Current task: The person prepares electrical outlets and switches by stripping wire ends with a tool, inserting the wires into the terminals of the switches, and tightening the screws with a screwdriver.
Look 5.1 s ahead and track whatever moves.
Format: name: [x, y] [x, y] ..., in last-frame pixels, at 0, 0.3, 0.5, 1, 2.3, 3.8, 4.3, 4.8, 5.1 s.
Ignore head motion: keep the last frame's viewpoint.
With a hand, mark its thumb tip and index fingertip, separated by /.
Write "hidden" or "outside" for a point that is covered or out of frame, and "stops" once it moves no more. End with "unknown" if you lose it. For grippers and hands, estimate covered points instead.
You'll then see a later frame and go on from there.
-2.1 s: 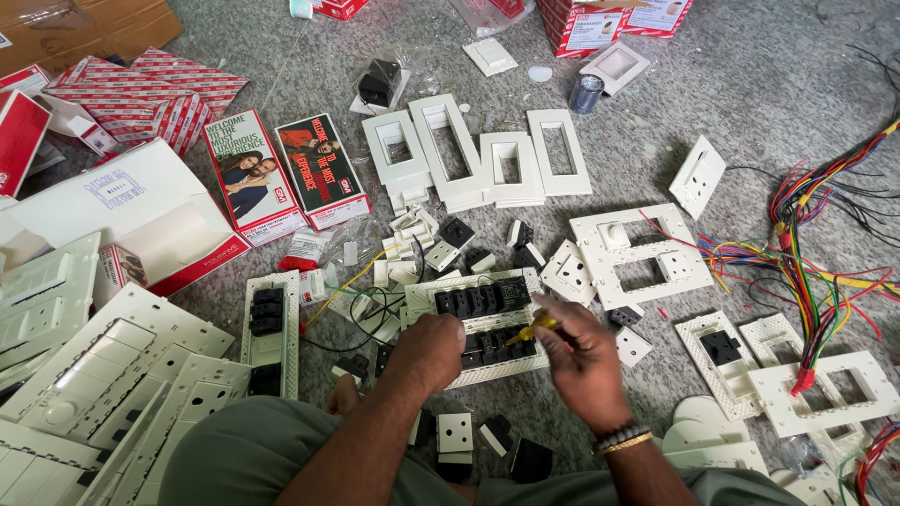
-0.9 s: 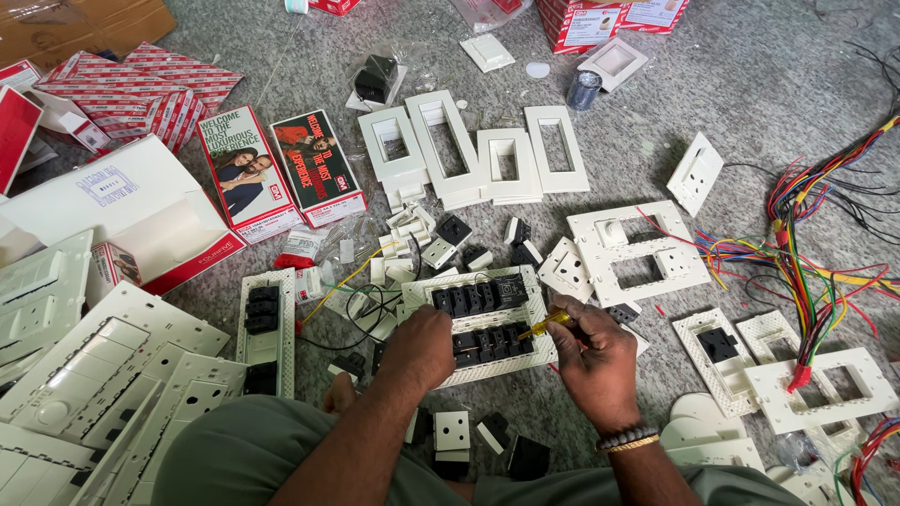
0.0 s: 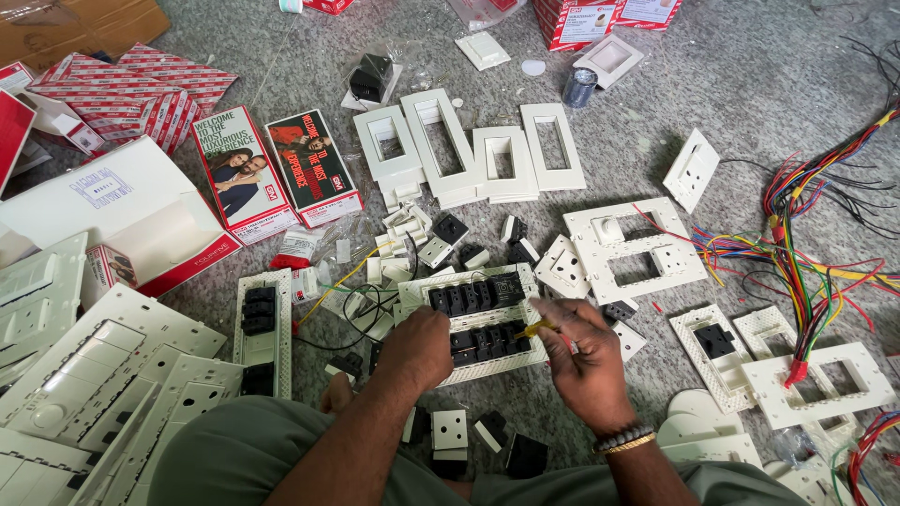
yellow-handled screwdriver: [536, 329] [537, 326] [537, 329] [538, 327] [574, 315] [579, 315] [569, 319] [558, 324] [554, 323]
thin black wire: [349, 320] [349, 321] [348, 320] [348, 320] [357, 324] [367, 325] [369, 321] [360, 324] [359, 324]
left hand: [435, 356]/[436, 339] [432, 358]/[435, 340] [435, 358]/[437, 340] [438, 356]/[440, 344] [455, 353]/[463, 347] [460, 354]/[462, 345] [474, 353]/[474, 347] [469, 359]/[468, 350] [467, 357]/[467, 346]
right hand: [538, 336]/[533, 300] [540, 336]/[536, 297] [541, 332]/[542, 297] [546, 329]/[544, 300] [583, 311]/[593, 283] [577, 314]/[585, 285] [565, 321]/[564, 292] [559, 324]/[561, 287] [559, 320]/[554, 285]

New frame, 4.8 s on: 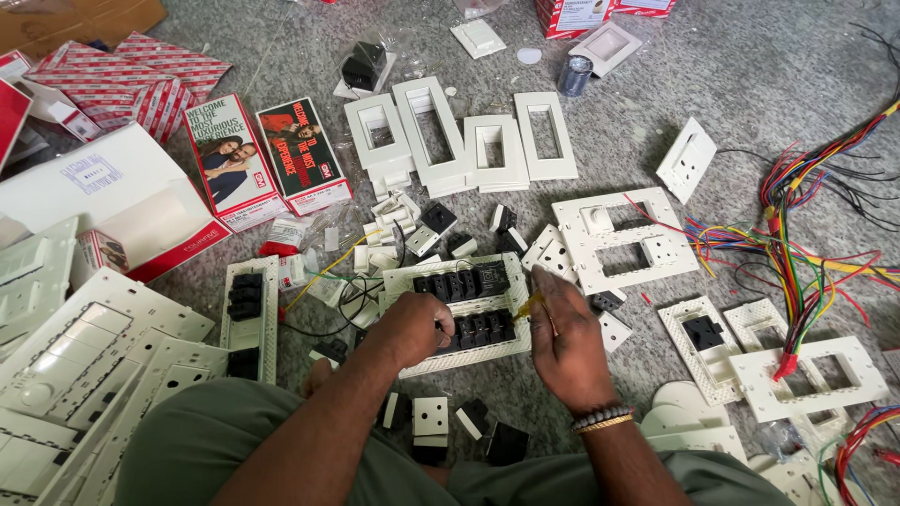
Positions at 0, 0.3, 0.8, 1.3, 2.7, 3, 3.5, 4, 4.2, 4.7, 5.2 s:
yellow-handled screwdriver: [529, 306] [524, 305] [517, 313] [519, 315] [517, 313] [527, 311] [526, 308] [535, 307] [523, 313] [517, 313] [508, 306]
left hand: [449, 343]/[448, 334] [448, 341]/[448, 331] [446, 342]/[449, 333] [446, 341]/[448, 334] [441, 344]/[446, 340] [432, 340]/[447, 337] [440, 348]/[445, 338] [441, 346]/[446, 336] [443, 346]/[446, 334] [443, 347]/[446, 337] [515, 320]/[501, 308]
right hand: [530, 306]/[532, 270] [529, 303]/[525, 268] [523, 308]/[522, 279] [524, 308]/[520, 278] [524, 304]/[524, 291] [521, 308]/[538, 306] [528, 305]/[530, 293] [527, 306]/[536, 280] [522, 314]/[523, 284] [518, 317]/[516, 284] [528, 325]/[495, 287]

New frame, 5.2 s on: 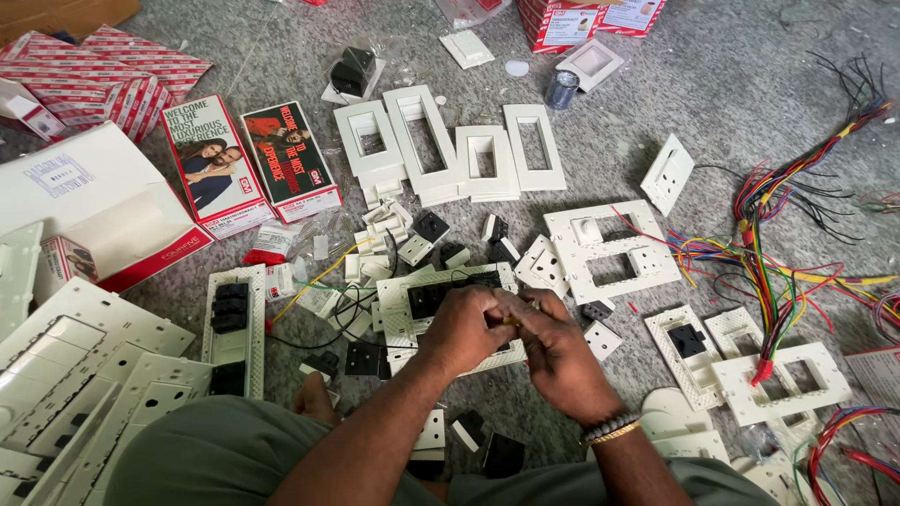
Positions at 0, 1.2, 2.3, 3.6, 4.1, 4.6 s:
left hand: [514, 331]/[500, 319] [512, 347]/[512, 338] [514, 339]/[512, 330] [472, 354]/[474, 327] [469, 354]/[466, 331] [470, 361]/[478, 332]
right hand: [531, 337]/[500, 300] [506, 333]/[511, 320] [520, 336]/[517, 318] [511, 322]/[524, 306] [519, 327]/[522, 317] [510, 329]/[519, 310]

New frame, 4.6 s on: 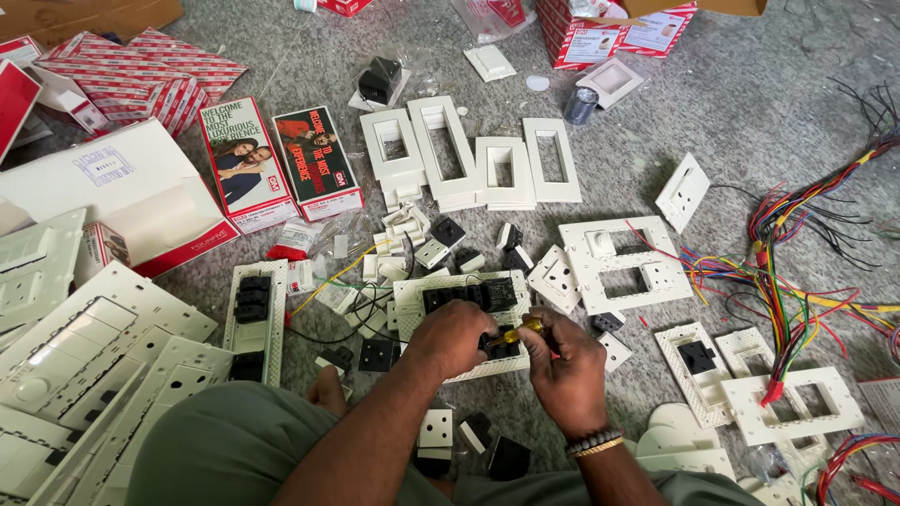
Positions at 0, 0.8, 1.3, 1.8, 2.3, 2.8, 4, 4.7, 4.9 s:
left hand: [480, 362]/[489, 335] [515, 358]/[501, 331] [519, 342]/[522, 324] [525, 346]/[517, 329] [520, 364]/[513, 335] [517, 344]/[516, 326] [449, 342]/[450, 330] [454, 348]/[456, 341] [454, 349]/[456, 341]
right hand: [521, 332]/[531, 314] [515, 333]/[521, 315] [518, 340]/[531, 326] [516, 338]/[530, 326] [513, 339]/[523, 328] [511, 343]/[519, 324] [511, 340]/[506, 321] [510, 338]/[518, 313] [511, 338]/[519, 308]

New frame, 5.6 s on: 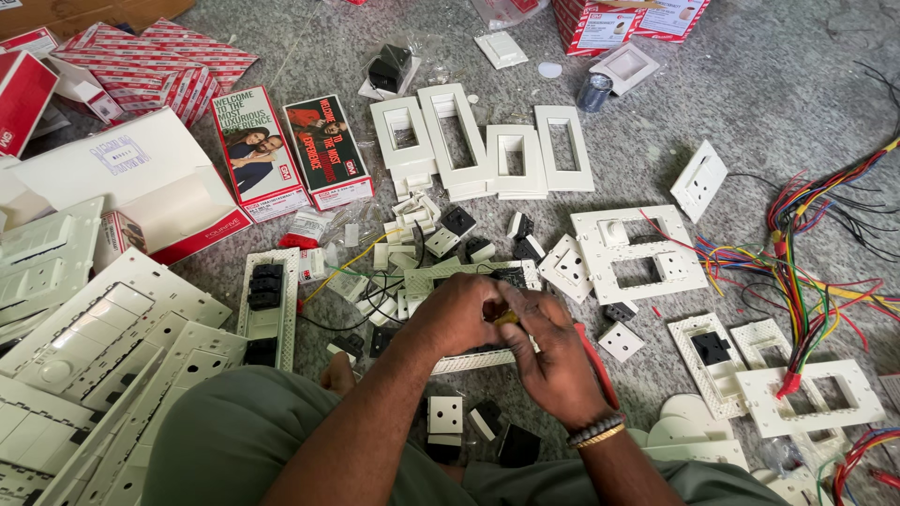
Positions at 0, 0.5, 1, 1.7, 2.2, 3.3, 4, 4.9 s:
yellow-handled screwdriver: [506, 319] [508, 321] [517, 318] [513, 320] [515, 328] [506, 326] [546, 354] [546, 354]
thin black wire: [361, 305] [363, 304] [365, 305] [365, 305] [366, 307] [367, 307] [468, 296] [453, 274]
left hand: [511, 338]/[501, 314] [506, 343]/[506, 319] [513, 334]/[514, 316] [518, 342]/[511, 324] [501, 344]/[502, 324] [455, 358]/[445, 332] [460, 299]/[471, 294] [440, 296]/[441, 284]
right hand: [507, 332]/[508, 290] [519, 329]/[522, 314] [518, 334]/[524, 316] [517, 333]/[519, 313] [510, 336]/[514, 318] [486, 328]/[513, 334] [514, 330]/[538, 269] [482, 298]/[475, 288]

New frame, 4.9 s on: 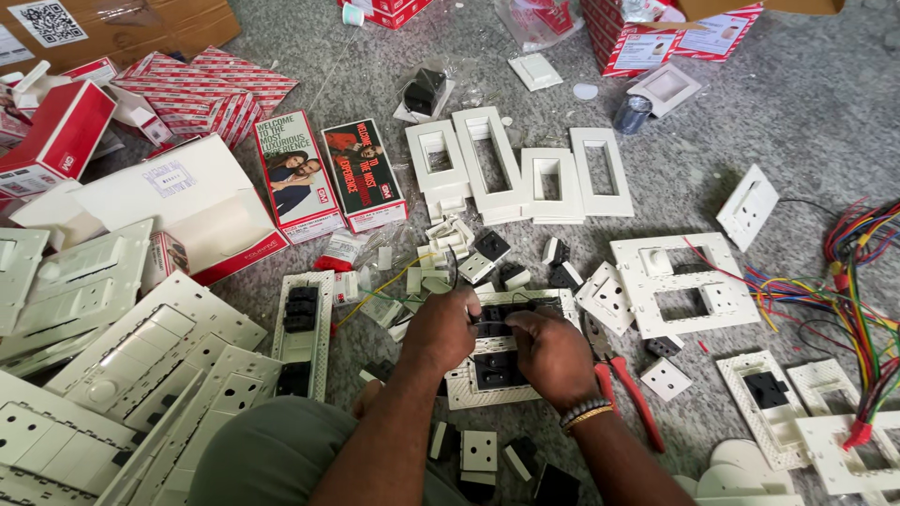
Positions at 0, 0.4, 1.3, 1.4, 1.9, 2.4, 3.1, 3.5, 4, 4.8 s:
red-handled pliers: [612, 370] [612, 370] [611, 378] [608, 379] [573, 399] [559, 380] [566, 370] [539, 374] [531, 374] [546, 388]
thin black wire: [485, 306] [491, 309] [504, 308] [506, 309] [498, 292] [515, 307] [463, 294] [457, 289] stops
left hand: [472, 328]/[473, 316] [478, 329]/[473, 318] [499, 324]/[495, 321] [503, 325]/[496, 323] [500, 304]/[497, 308] [524, 330]/[518, 330] [468, 335]/[474, 331] [462, 331]/[466, 327] [458, 336]/[466, 332] [497, 316]/[495, 315]
right hand: [516, 333]/[508, 321] [517, 326]/[518, 323] [614, 403]/[639, 408] [599, 424]/[622, 394] [583, 470]/[553, 424] [556, 446]/[536, 392] [563, 425]/[559, 413] [548, 424]/[545, 411] [543, 422]/[541, 414] [560, 462]/[539, 426]

